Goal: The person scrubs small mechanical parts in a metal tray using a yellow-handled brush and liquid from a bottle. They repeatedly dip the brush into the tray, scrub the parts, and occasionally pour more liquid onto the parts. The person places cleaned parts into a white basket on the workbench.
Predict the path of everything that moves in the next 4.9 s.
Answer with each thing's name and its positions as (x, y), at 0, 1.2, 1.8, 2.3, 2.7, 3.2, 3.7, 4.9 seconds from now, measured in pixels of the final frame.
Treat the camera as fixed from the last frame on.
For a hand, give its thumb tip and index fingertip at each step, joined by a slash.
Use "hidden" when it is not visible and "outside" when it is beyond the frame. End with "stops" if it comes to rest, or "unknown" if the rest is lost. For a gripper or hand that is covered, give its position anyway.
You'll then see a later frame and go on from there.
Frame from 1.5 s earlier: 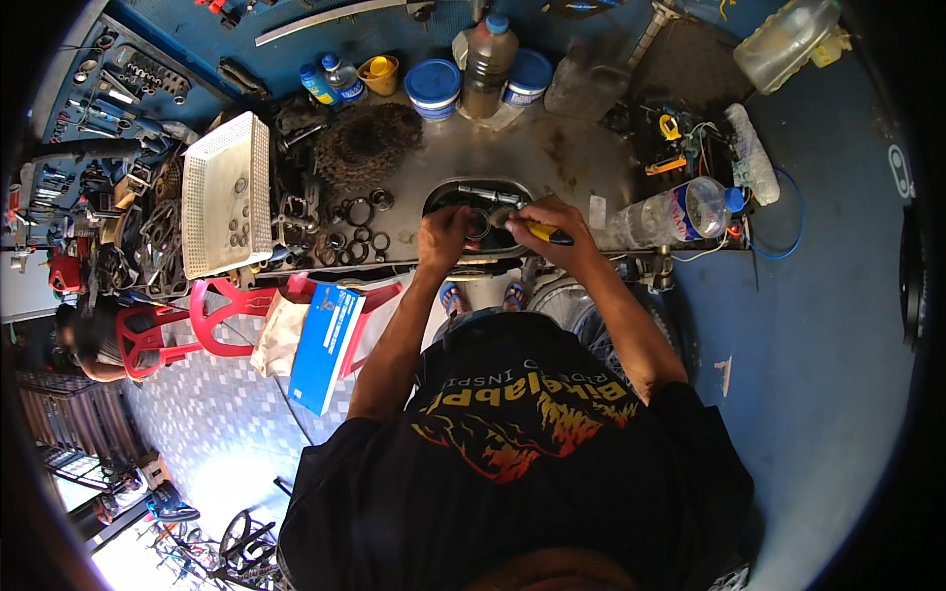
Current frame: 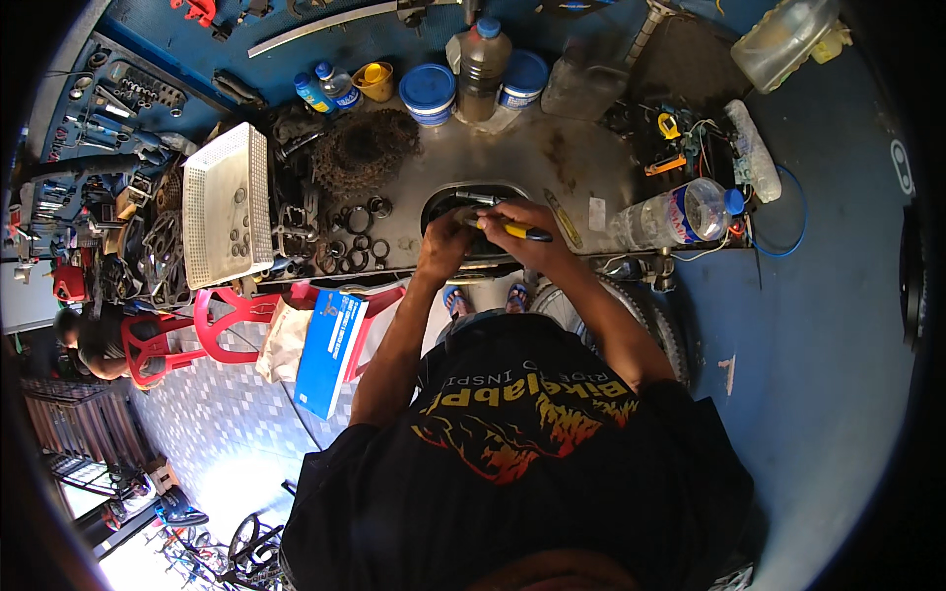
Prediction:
yellow-handled brush: (510, 228) (529, 217) (513, 242) (520, 226) (511, 238) (525, 222) (511, 219) (558, 225)
left hand: (472, 227)/(476, 214) (467, 211)/(476, 206) (455, 211)/(457, 198) (460, 218)/(462, 202) (455, 215)/(458, 205) (455, 216)/(461, 204) (467, 225)/(472, 214) (481, 238)/(482, 227)
right hand: (491, 219)/(494, 213) (509, 208)/(518, 216) (503, 239)/(507, 236) (495, 227)/(501, 219) (491, 238)/(493, 226) (507, 226)/(512, 216) (484, 217)/(490, 208) (533, 210)/(535, 224)

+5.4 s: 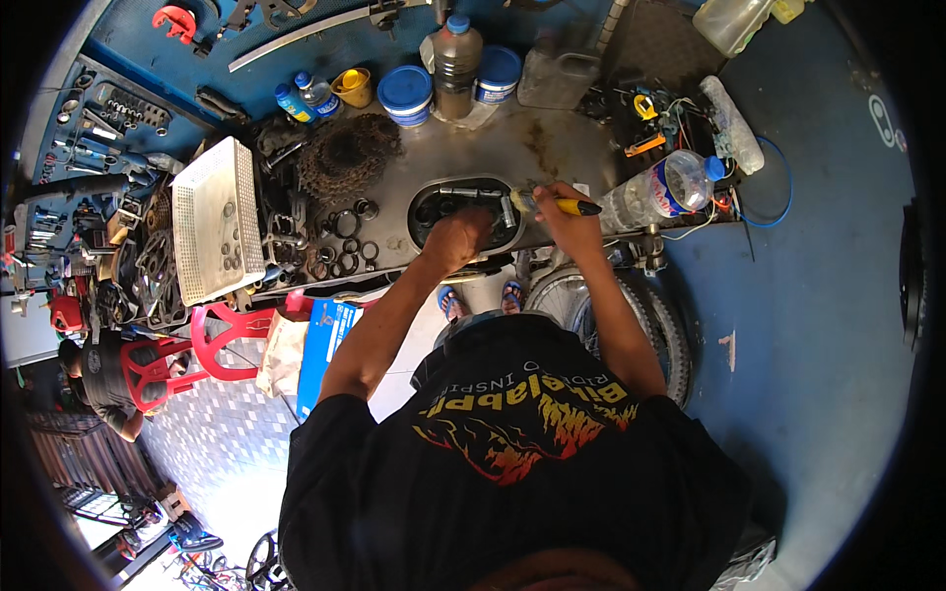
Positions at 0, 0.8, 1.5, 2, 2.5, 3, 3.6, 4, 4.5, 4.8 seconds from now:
metal bearing ring: hidden hidden hidden hidden (473, 207) (464, 216) (454, 205) (458, 195) (464, 180) (469, 170)
left hand: (485, 233)/(485, 226) (484, 230)/(484, 219) (479, 226)/(482, 219) (478, 224)/(476, 213) (481, 199)/(475, 207) (460, 206)/(465, 202) (465, 198)/(463, 187) (487, 211)/(485, 202) (484, 201)/(480, 193) (475, 182)/(467, 172)

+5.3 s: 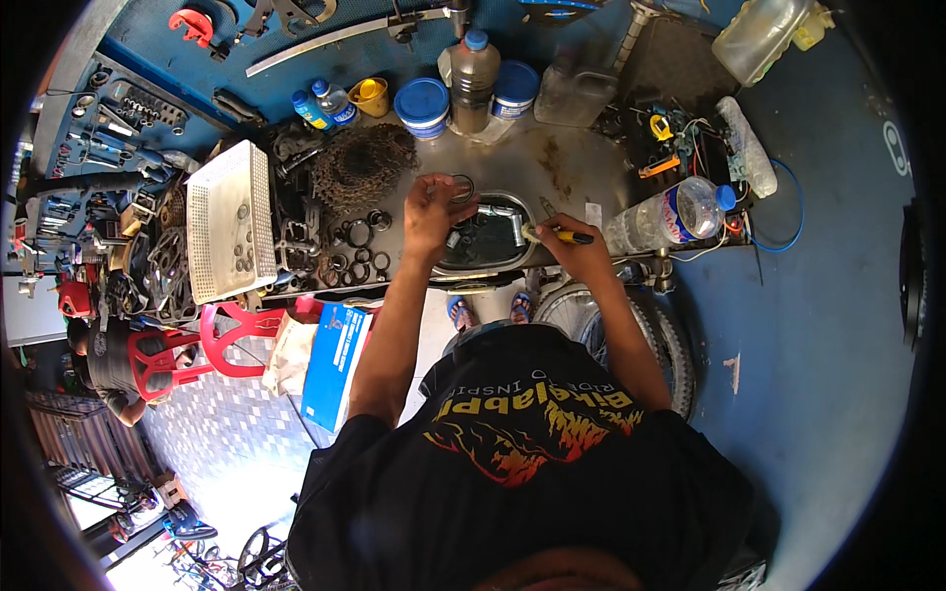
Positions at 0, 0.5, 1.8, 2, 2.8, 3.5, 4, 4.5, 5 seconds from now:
yellow-handled brush: (559, 235) (556, 232) (522, 227) (518, 231) (515, 223) stops
plastic bottle of dark liquid: (473, 84) (473, 84) (473, 84) (473, 84) (473, 84) (471, 96) (509, 134) (512, 161) (525, 178)
blue bottle cap: (476, 38) (476, 38) (476, 38) (476, 38) (476, 38) (463, 64) (466, 134) (476, 159) (481, 176)
metal bearing ring: (460, 188) (459, 188) (469, 221) (467, 219) (480, 246) stops
left hand: (454, 183)/(450, 177) (450, 195)/(452, 171) (458, 223)/(462, 213) (456, 224)/(461, 214) (482, 260)/(483, 249) (422, 155)/(412, 123) (467, 150)/(470, 116) (486, 165)/(470, 155) (498, 179)/(478, 170)
right hand: (541, 230)/(545, 229) (535, 228)/(540, 226) (492, 217)/(497, 224) (494, 230)/(503, 230) (526, 174)/(557, 139) (452, 111)/(476, 57) (506, 163)/(494, 105) (517, 187)/(507, 130) (527, 201)/(517, 148)

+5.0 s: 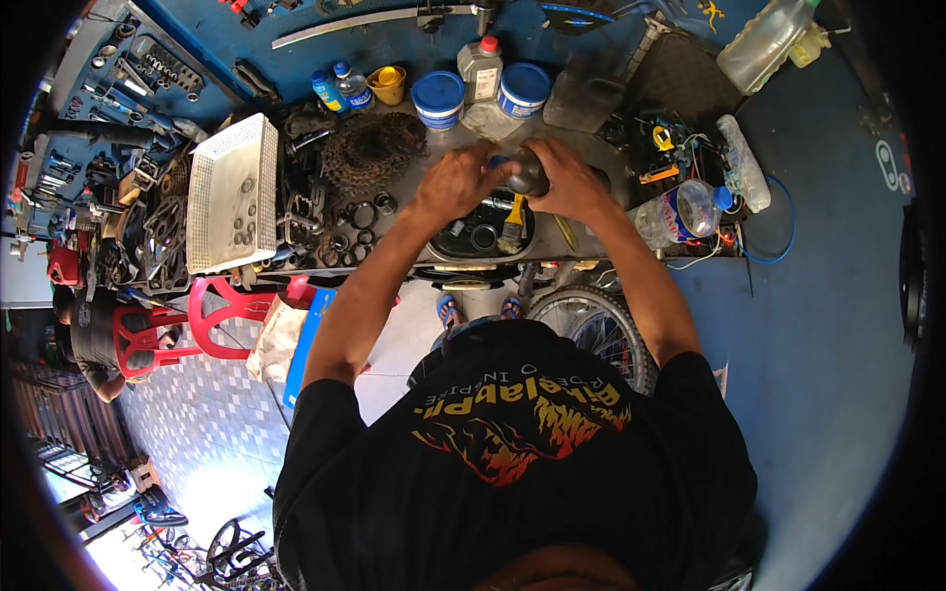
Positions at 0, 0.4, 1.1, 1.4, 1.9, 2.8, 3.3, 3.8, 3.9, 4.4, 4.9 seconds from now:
plastic bottle of dark liquid: (532, 173) (546, 181) (562, 187) (565, 188) (568, 187) (570, 185) stops
blue bottle cap: (495, 163) (484, 165) (433, 177) (429, 182) (432, 190) (431, 197) (432, 198) stops
left hand: (509, 170)/(489, 160) (488, 183)/(478, 159) (441, 187)/(428, 166) (437, 194)/(426, 174) (440, 202)/(428, 182) (440, 207)/(428, 188) unknown
right hand: (532, 195)/(527, 144) (536, 204)/(526, 153) (541, 212)/(523, 165) (542, 214)/(519, 167) (545, 216)/(519, 169) (546, 214)/(517, 169) (549, 213)/(517, 168) stops

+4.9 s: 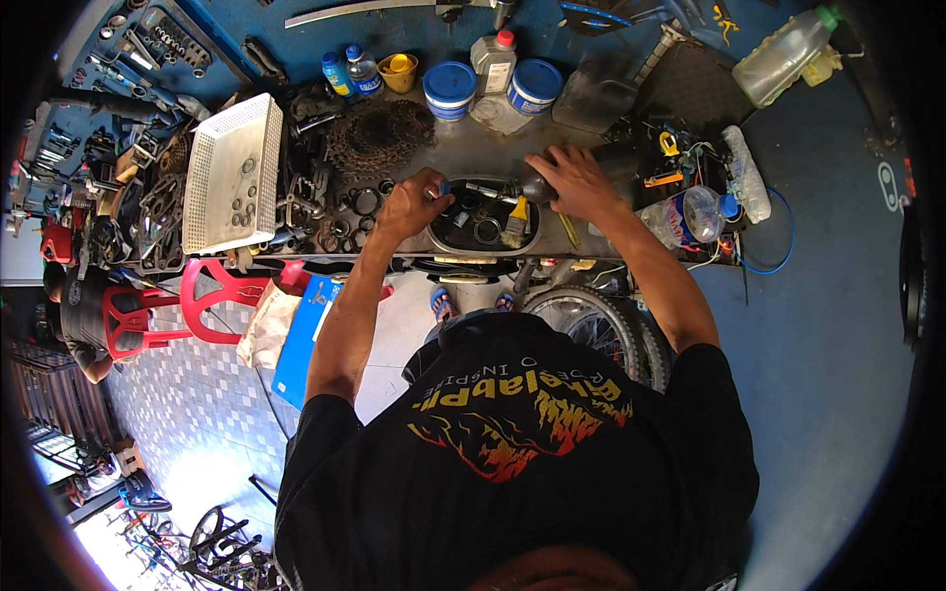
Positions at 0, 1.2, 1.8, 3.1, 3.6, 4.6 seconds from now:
plastic bottle of dark liquid: (578, 177) (578, 177) (560, 176) (503, 81) stops
blue bottle cap: (445, 188) (446, 188) (483, 169) (519, 31) stops
left hand: (451, 200)/(439, 181) (453, 200)/(441, 181) (489, 184)/(477, 162) (446, 206)/(438, 187) (457, 201)/(450, 182) (441, 210)/(436, 194)
right hand: (557, 205)/(528, 158) (559, 205)/(527, 158) (540, 197)/(522, 147) (487, 73)/(524, 35) (516, 34)/(517, 18) (511, 34)/(519, 18)

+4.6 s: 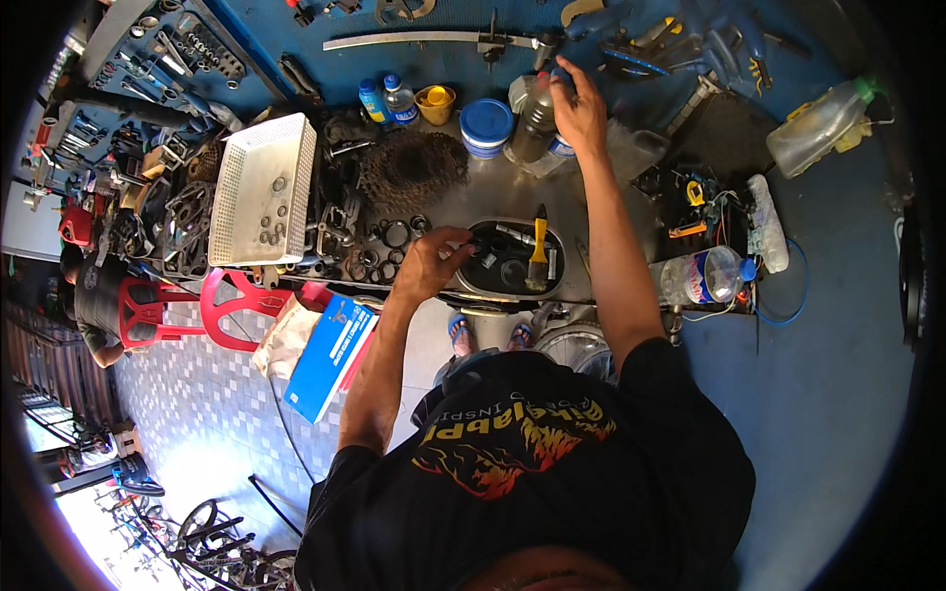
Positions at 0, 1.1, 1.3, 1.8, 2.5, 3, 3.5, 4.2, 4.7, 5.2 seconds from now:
yellow-handled brush: (540, 247) (540, 247) (540, 247) (543, 234) (552, 257) (550, 252) (558, 253) (547, 273) (547, 281) (556, 275)
metal bearing ring: (513, 272) (513, 272) (513, 272) (513, 263) (504, 257) (501, 249) (507, 242) (496, 252) (501, 257) (493, 256)
left hand: (470, 250)/(466, 233) (500, 277)/(503, 265) (501, 285)/(506, 277) (513, 263)/(507, 258) (499, 260)/(500, 248) (492, 251)/(496, 244) (495, 246)/(501, 243) (485, 243)/(494, 253) (493, 242)/(499, 258) (484, 236)/(490, 254)
right hand: (550, 78)/(559, 60) (548, 79)/(562, 72) (545, 157)/(570, 140) (530, 242)/(549, 218) (530, 263)/(528, 242) (529, 252)/(533, 238) (537, 252)/(534, 237) (525, 259)/(536, 265) (524, 275)/(535, 271) (534, 271)/(544, 264)

